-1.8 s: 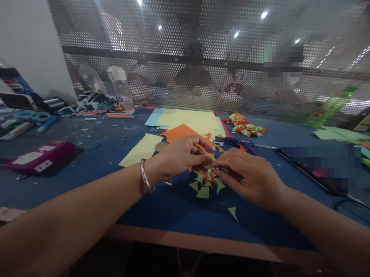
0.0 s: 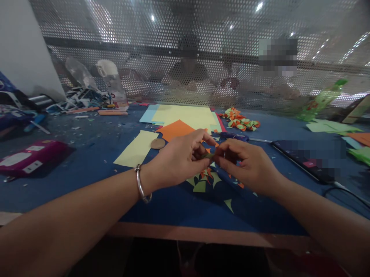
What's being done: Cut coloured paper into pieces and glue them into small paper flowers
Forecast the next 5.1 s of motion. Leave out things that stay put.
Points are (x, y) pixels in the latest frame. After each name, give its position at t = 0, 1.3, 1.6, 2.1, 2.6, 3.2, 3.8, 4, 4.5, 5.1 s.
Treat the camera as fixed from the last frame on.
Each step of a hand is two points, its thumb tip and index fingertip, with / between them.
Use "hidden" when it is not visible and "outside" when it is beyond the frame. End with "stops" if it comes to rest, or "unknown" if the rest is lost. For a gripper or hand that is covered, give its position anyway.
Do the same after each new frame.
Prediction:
small light green paper circle: (212, 158) (213, 159) (211, 163) (207, 147) (210, 156) (214, 155) (215, 159) (214, 157) (214, 159) (213, 154)
left hand: (211, 162)/(213, 150) (210, 161)/(206, 152) (210, 167)/(212, 157) (209, 148)/(205, 150) (214, 148)/(210, 153) (214, 156)/(213, 158) (213, 159)/(212, 163) (211, 161)/(212, 165) (214, 164)/(212, 164) (214, 157)/(210, 160)
right hand: (216, 159)/(217, 162) (218, 163)/(221, 167) (218, 168)/(224, 172) (220, 159)/(215, 155) (219, 159)/(216, 162) (219, 155)/(219, 158) (217, 157)/(218, 160) (217, 159)/(218, 162) (218, 157)/(219, 161) (217, 155)/(215, 152)

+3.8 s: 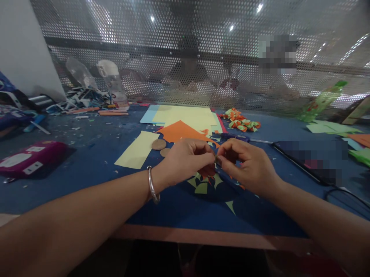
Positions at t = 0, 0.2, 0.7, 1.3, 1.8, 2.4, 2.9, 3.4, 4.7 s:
left hand: (215, 161)/(215, 164) (213, 163)/(214, 166) (216, 166)/(214, 166) (216, 159)/(212, 161) (221, 158)/(214, 163) (218, 165)/(213, 168) (217, 160)/(211, 164) (211, 178)/(207, 169) (218, 158)/(212, 152)
right hand: (219, 158)/(220, 161) (219, 160)/(220, 163) (220, 158)/(221, 162) (219, 156)/(217, 154) (220, 156)/(219, 157) (219, 157)/(219, 161) (220, 156)/(221, 160) (222, 155)/(224, 159) (225, 158)/(225, 161)

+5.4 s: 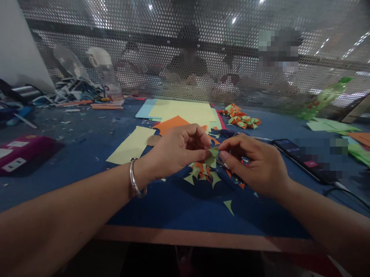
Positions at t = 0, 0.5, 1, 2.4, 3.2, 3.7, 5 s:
right hand: (223, 155)/(221, 154) (221, 155)/(221, 155) (218, 156)/(219, 157) (216, 158)/(218, 163) (214, 158)/(215, 162) (213, 158)/(216, 163) (216, 155)/(215, 158)

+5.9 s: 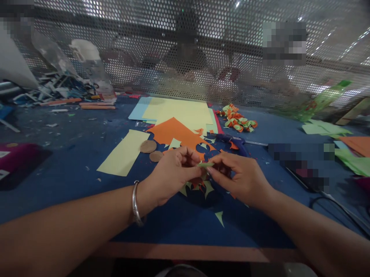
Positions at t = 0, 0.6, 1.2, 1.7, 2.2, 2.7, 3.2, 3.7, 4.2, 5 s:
small light green paper circle: (205, 165) (208, 166) (207, 162) (207, 164) (210, 173) (197, 149) (195, 149) (191, 142) (191, 142) (190, 139)
blue hot glue gun: (230, 140) (230, 140) (230, 140) (230, 140) (230, 140) (230, 140) (231, 140) (236, 130) (233, 133) (237, 127)
left hand: (209, 171)/(198, 162) (210, 172)/(204, 160) (210, 167)/(204, 155) (207, 170)/(203, 157) (205, 175)/(213, 174) (195, 152)/(197, 147) (193, 152)/(196, 146) (188, 146)/(190, 141) (190, 146)/(191, 140) (189, 143)/(188, 138)
right hand: (210, 169)/(208, 172) (214, 161)/(216, 171) (219, 156)/(218, 163) (215, 161)/(215, 167) (218, 162)/(219, 168) (230, 147)/(243, 147) (233, 147)/(242, 144) (241, 144)/(249, 137) (240, 150)/(246, 141) (231, 145)/(247, 135)

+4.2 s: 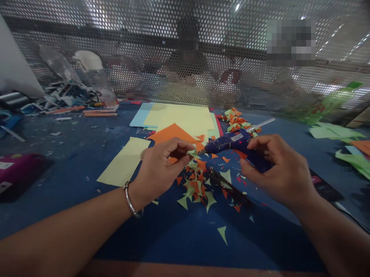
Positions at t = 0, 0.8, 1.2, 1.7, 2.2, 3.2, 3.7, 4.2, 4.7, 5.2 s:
blue hot glue gun: (236, 142) (242, 134) (258, 123) hidden hidden (247, 159) (247, 160) (248, 160) (249, 159) (251, 159)
left hand: (191, 156)/(191, 150) (189, 154)/(189, 148) (187, 151)/(187, 146) (188, 152)/(188, 146) (188, 153)/(189, 146) (187, 152)/(189, 145) stops
right hand: (243, 160)/(250, 151) (234, 156)/(251, 144) (243, 151)/(253, 145) (239, 160)/(246, 169) (257, 164)/(243, 159) (231, 171)/(226, 170) (231, 171)/(229, 174) (232, 172)/(232, 176) stops

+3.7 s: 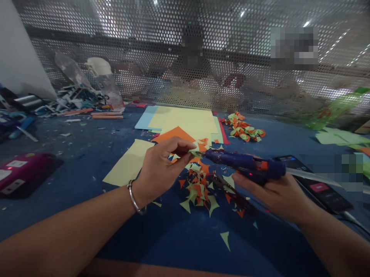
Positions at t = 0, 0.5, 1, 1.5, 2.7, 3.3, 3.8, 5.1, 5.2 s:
small light green paper circle: (195, 149) (195, 149) (195, 149) (195, 149) (195, 149) (196, 151) (196, 150) (195, 167) (195, 166)
blue hot glue gun: (251, 165) (252, 164) (253, 164) (253, 165) (253, 165) (253, 166) (254, 165) (249, 146) (245, 148)
left hand: (192, 154)/(195, 149) (191, 154)/(194, 149) (190, 154)/(193, 149) (190, 153)/(193, 148) (195, 154)/(193, 148) (194, 155)/(193, 150) (194, 153)/(193, 149) (193, 166)/(190, 165) (194, 167)/(190, 166)
right hand: (235, 175)/(233, 178) (235, 176)/(235, 180) (235, 175)/(235, 179) (236, 176)/(236, 181) (237, 176)/(238, 182) (245, 175)/(239, 184) (241, 173)/(241, 183) (246, 156)/(251, 163) (242, 156)/(249, 165)

